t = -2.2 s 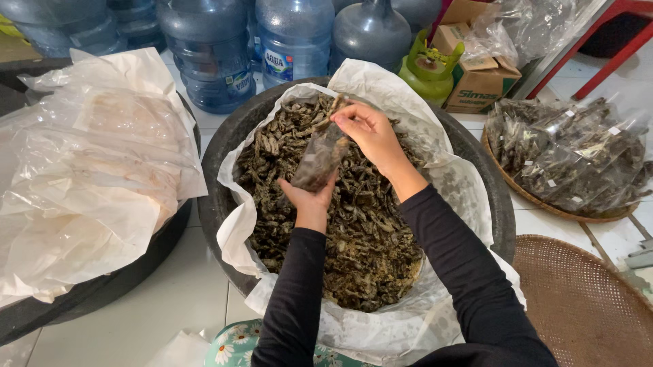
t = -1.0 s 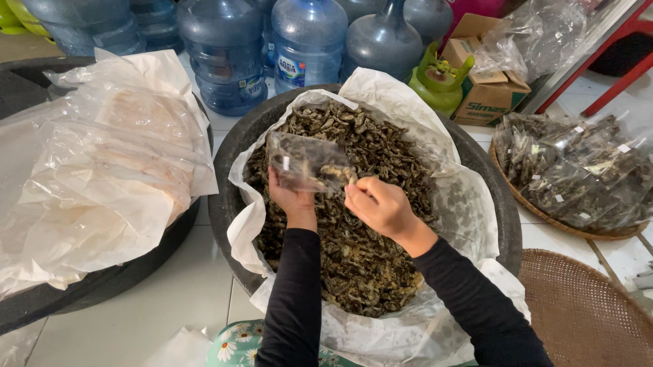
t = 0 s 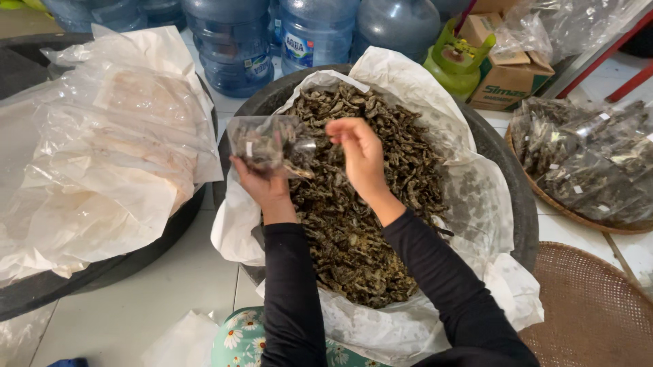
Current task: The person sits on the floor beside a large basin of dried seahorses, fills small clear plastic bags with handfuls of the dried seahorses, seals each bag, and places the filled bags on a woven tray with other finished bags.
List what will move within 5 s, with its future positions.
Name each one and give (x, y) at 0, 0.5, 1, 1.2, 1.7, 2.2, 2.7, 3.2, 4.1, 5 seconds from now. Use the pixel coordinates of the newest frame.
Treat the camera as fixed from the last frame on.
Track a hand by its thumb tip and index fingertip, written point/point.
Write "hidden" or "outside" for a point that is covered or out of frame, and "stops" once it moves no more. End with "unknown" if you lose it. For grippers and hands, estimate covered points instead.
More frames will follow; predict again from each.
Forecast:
small clear plastic bag: (271, 146) (326, 146) (326, 148) (325, 148) (347, 155) (337, 155) (327, 155) (319, 143) (324, 145) (308, 151)
handful of dried seahorses: hidden hidden hidden (364, 178) (377, 155) (354, 148) hidden hidden hidden hidden
left hand: (232, 155)/(241, 135) (290, 156)/(303, 142) (288, 160)/(299, 147) (288, 160)/(299, 145) (306, 157)/(320, 143) (310, 158)/(322, 146) (289, 149)/(307, 136) (297, 145)/(308, 134) (313, 143)/(326, 136) (284, 151)/(292, 142)
right hand: (339, 130)/(329, 127) (301, 232)/(301, 204) (308, 220)/(302, 203) (361, 192)/(356, 175) (375, 169)/(382, 133) (363, 164)/(352, 143) (356, 171)/(363, 151) (365, 155)/(356, 139) (352, 159)/(354, 130) (377, 153)/(385, 143)

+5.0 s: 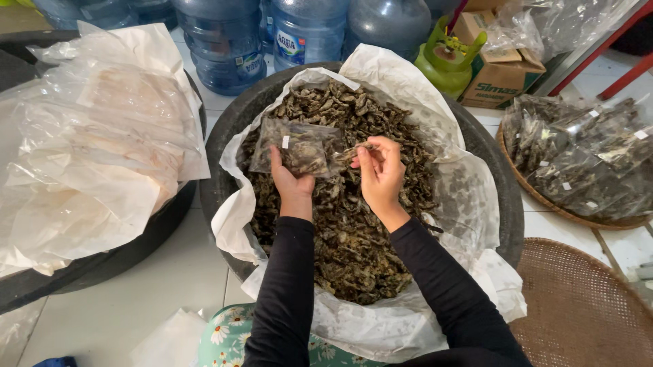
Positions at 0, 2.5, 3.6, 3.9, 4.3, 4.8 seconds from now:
small clear plastic bag: hidden hidden (361, 97) (372, 102) (394, 124) (364, 146)
right hand: (361, 151)/(369, 140) (622, 339)/(630, 333) (390, 165)/(387, 141) (388, 162)/(396, 135) (393, 166)/(395, 131) (372, 173)/(383, 135)

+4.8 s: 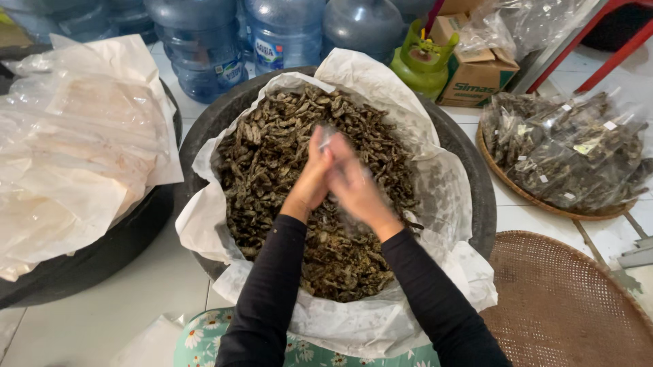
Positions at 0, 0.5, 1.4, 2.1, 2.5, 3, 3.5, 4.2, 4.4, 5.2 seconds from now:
small clear plastic bag: (328, 143) (260, 150) (299, 151) (298, 145) (317, 148) (310, 149) (302, 142) (306, 142) (307, 139) (296, 141)
handful of dried seahorses: hidden hidden hidden (357, 226) (376, 84) (323, 122) (307, 101) (301, 147) (301, 149) (286, 160)
left hand: (335, 152)/(319, 125) (192, 147)/(204, 141) (241, 147)/(270, 145) (244, 151)/(274, 153) (266, 155)/(294, 159) (260, 165)/(291, 157) (255, 165)/(290, 152) (256, 160)/(292, 147) (255, 161)/(291, 146) (246, 165)/(281, 148)
right hand: (335, 168)/(345, 131) (280, 258)/(265, 218) (306, 284)/(275, 275) (355, 230)/(345, 220) (370, 95)/(381, 83) (329, 124)/(317, 106) (316, 102)/(295, 74) (300, 106)/(297, 82) (307, 106)/(300, 90) (321, 185)/(344, 145)

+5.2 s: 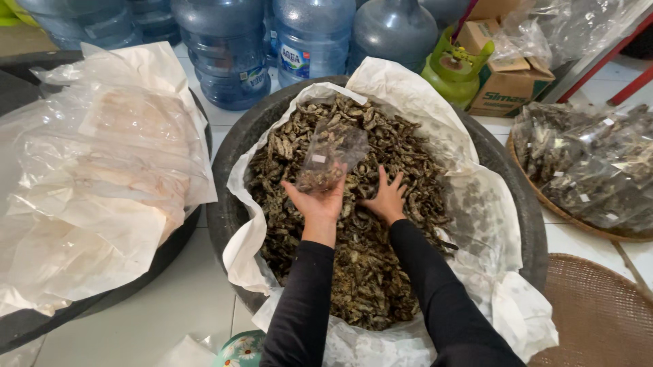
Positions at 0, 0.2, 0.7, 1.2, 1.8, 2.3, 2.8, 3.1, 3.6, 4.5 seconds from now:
small clear plastic bag: (333, 158) (334, 159) (350, 160) (356, 171) (352, 167) (331, 161) (352, 159) (349, 169) (325, 174) (338, 169)
handful of dried seahorses: (321, 177) (323, 177) (339, 177) (347, 184) hidden hidden hidden hidden hidden hidden
handful of dried seahorses: hidden hidden (434, 142) (380, 125) (376, 143) (369, 124) (375, 142) (367, 159) hidden hidden
left hand: (281, 184)/(316, 164) (282, 182)/(318, 165) (296, 183)/(331, 169) (307, 187)/(342, 172) (298, 184)/(335, 169) (280, 195)/(316, 166) (291, 177)/(329, 163) (296, 182)/(333, 163) (290, 178)/(305, 160) (328, 163)/(327, 158)
right hand: (355, 203)/(379, 161) (363, 203)/(377, 164) (429, 138)/(439, 113) (368, 147)/(391, 101) (383, 145)/(392, 127) (386, 143)/(382, 124) (393, 148)/(380, 139) (371, 169)/(364, 149) (359, 201)/(358, 190) (368, 212)/(370, 189)

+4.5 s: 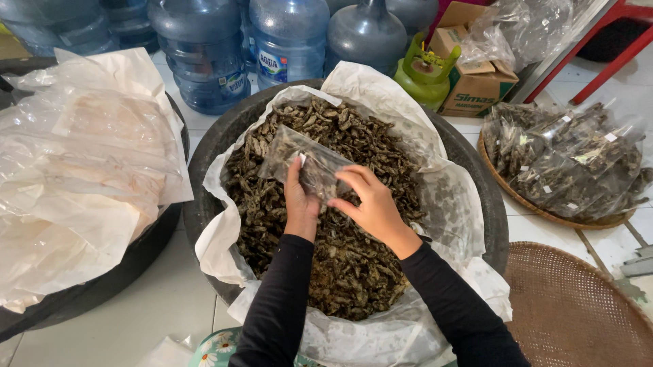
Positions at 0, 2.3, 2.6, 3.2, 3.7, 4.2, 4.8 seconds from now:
small clear plastic bag: (309, 165) outside hidden hidden hidden hidden hidden
small clear plastic bag: hidden hidden hidden (318, 142) (334, 150) (329, 162) (405, 159)
right hand: (336, 203)/(337, 182) outside (571, 290)/(585, 286) (338, 217)/(329, 203) (354, 185)/(347, 168) (360, 180)/(356, 159) (394, 158)/(401, 133)

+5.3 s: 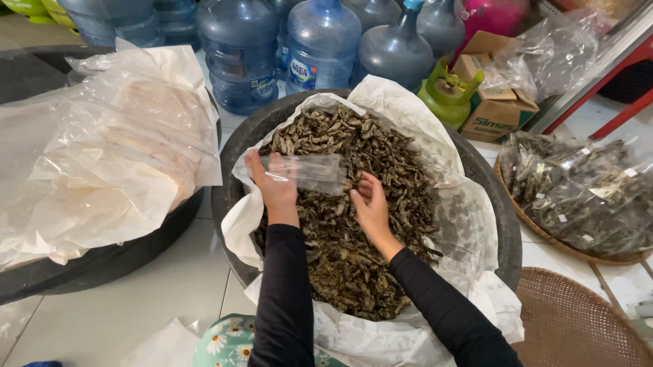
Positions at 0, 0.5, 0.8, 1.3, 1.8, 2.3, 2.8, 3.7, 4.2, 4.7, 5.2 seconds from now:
small clear plastic bag: (304, 172) (325, 174) (336, 172) (336, 170) (334, 169) (332, 167) (330, 169) (334, 172) (329, 168) (324, 166) (337, 175)
handful of dried seahorses: hidden hidden (349, 203) (422, 141) (383, 130) (383, 132) (365, 141) (362, 138) (345, 154) (326, 168) (339, 180)
left hand: (258, 152)/(251, 150) (271, 158)/(288, 162) (284, 163)/(305, 175) (279, 172)/(300, 186) (280, 175)/(304, 186) (274, 180)/(299, 188) (275, 187)/(303, 190) (278, 182)/(310, 185) (281, 181)/(314, 175) (278, 185)/(311, 166) (297, 170)/(319, 157)
right hand: (349, 193)/(359, 174) (310, 206)/(334, 178) (344, 204)/(347, 182) (420, 152)/(426, 126) (384, 145)/(390, 119) (377, 142)/(390, 120) (360, 152)/(361, 122) (359, 124)/(362, 113) (354, 158)/(347, 144) (353, 163)/(351, 132) (369, 192)/(366, 181)

